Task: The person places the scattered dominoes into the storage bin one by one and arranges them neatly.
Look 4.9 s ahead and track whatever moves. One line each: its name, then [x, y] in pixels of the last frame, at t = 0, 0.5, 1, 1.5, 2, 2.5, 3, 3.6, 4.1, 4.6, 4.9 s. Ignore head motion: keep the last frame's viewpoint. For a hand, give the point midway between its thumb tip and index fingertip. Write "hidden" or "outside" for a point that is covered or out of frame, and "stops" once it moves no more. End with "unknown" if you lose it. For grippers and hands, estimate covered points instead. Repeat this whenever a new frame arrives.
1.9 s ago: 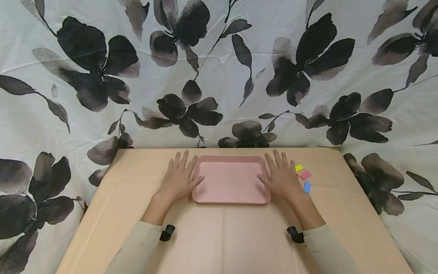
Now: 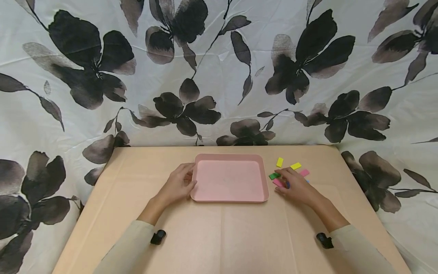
pink domino: [278, 183] [278, 184] [279, 185] [279, 188] [278, 187] [268, 176] [242, 169] [219, 167] [209, 170] [205, 171] [205, 172]
right hand: [275, 180] [277, 184] [275, 187] [277, 191] [276, 188] [265, 178] [239, 172] [216, 169] [205, 172] stops

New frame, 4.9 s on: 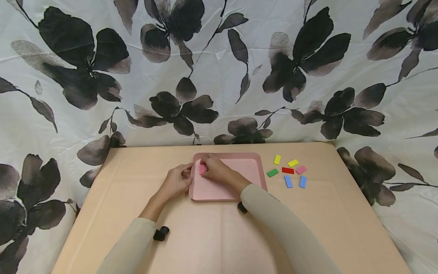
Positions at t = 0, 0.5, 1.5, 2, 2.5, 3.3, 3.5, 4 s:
right hand: [200, 170] [201, 169] [234, 170] [264, 167] [293, 166] [302, 172] stops

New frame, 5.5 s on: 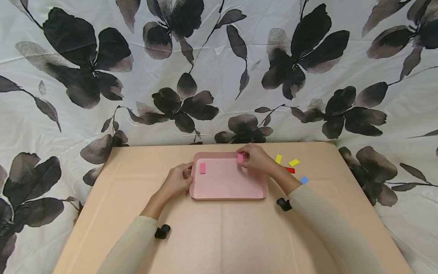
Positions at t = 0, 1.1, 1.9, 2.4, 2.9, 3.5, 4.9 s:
pink domino: [240, 158] [210, 166] stops
right hand: [238, 158] [207, 168] [205, 169] [205, 168] [205, 168] [206, 168] [268, 162]

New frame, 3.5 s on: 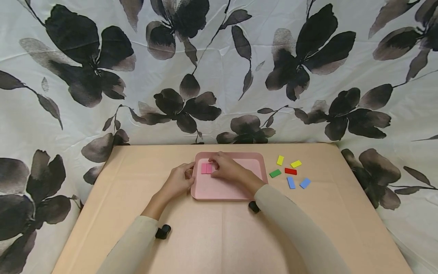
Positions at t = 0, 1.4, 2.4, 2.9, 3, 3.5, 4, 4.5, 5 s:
green domino: [275, 173] [275, 173] [275, 171] [276, 168] [276, 167] [270, 157] [248, 155] [229, 158] [219, 162]
right hand: [208, 170] [271, 164] [274, 172] [274, 169] [275, 168] [268, 159] [245, 157] [226, 159] [216, 165]

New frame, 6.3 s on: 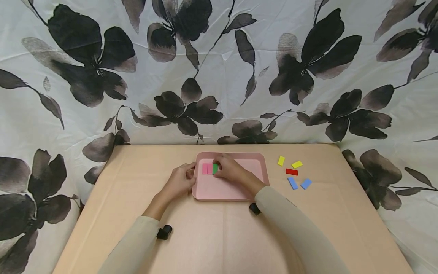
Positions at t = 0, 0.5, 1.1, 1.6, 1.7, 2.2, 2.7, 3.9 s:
right hand: [212, 171] [212, 171] [215, 170] [227, 168] [231, 167] [251, 168] [282, 167] [292, 176]

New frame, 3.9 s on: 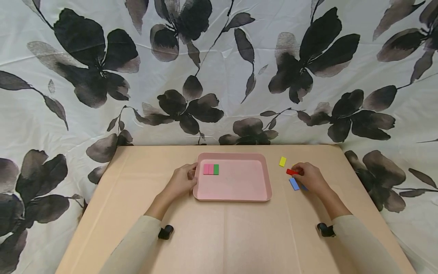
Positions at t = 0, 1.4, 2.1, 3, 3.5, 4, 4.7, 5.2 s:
red domino: [292, 172] [291, 174] [287, 166] [250, 162] [233, 163] [224, 168] stops
right hand: [293, 174] [291, 176] [287, 168] [249, 164] [231, 166] [222, 171] stops

